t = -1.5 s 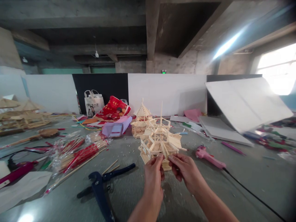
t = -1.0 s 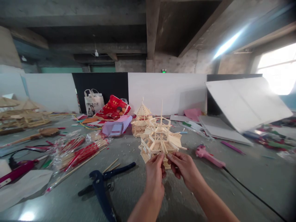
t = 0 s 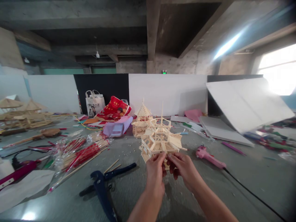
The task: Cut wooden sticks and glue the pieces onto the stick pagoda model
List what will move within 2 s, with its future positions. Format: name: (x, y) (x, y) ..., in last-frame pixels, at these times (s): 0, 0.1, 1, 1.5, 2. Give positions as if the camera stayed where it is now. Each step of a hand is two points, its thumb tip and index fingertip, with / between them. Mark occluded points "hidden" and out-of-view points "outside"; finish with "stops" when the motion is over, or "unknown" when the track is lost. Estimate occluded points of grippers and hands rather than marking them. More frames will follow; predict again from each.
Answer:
right hand: (168, 154)/(168, 162) (168, 154)/(169, 162) (172, 160)/(169, 157) (169, 157)/(165, 153) (170, 157)/(165, 154)

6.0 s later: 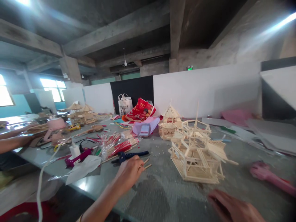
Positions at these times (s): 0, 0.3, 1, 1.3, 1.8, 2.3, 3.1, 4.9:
thin wooden stick: hidden hidden hidden (205, 162) (203, 161) (203, 160) (204, 171) (202, 160)
left hand: (142, 169)/(144, 172) (149, 169)/(150, 173) (205, 165)/(197, 170) (206, 166)/(200, 173) (204, 163)/(196, 169) (203, 161)/(199, 167) (202, 160)/(196, 168) (204, 160)/(199, 166)

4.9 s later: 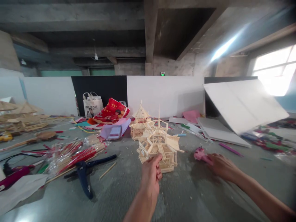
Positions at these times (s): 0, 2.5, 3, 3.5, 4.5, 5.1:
pink hot glue gun: (206, 158) (216, 176) (200, 158) (205, 165) hidden hidden
left hand: (162, 154)/(159, 160) (174, 170)/(175, 177) (160, 157)/(158, 165) (162, 155)/(160, 163) stops
right hand: (208, 162)/(208, 161) (217, 185)/(218, 184) (199, 159)/(203, 160) (170, 166)/(168, 159) (163, 158)/(158, 145) (162, 158)/(157, 144)

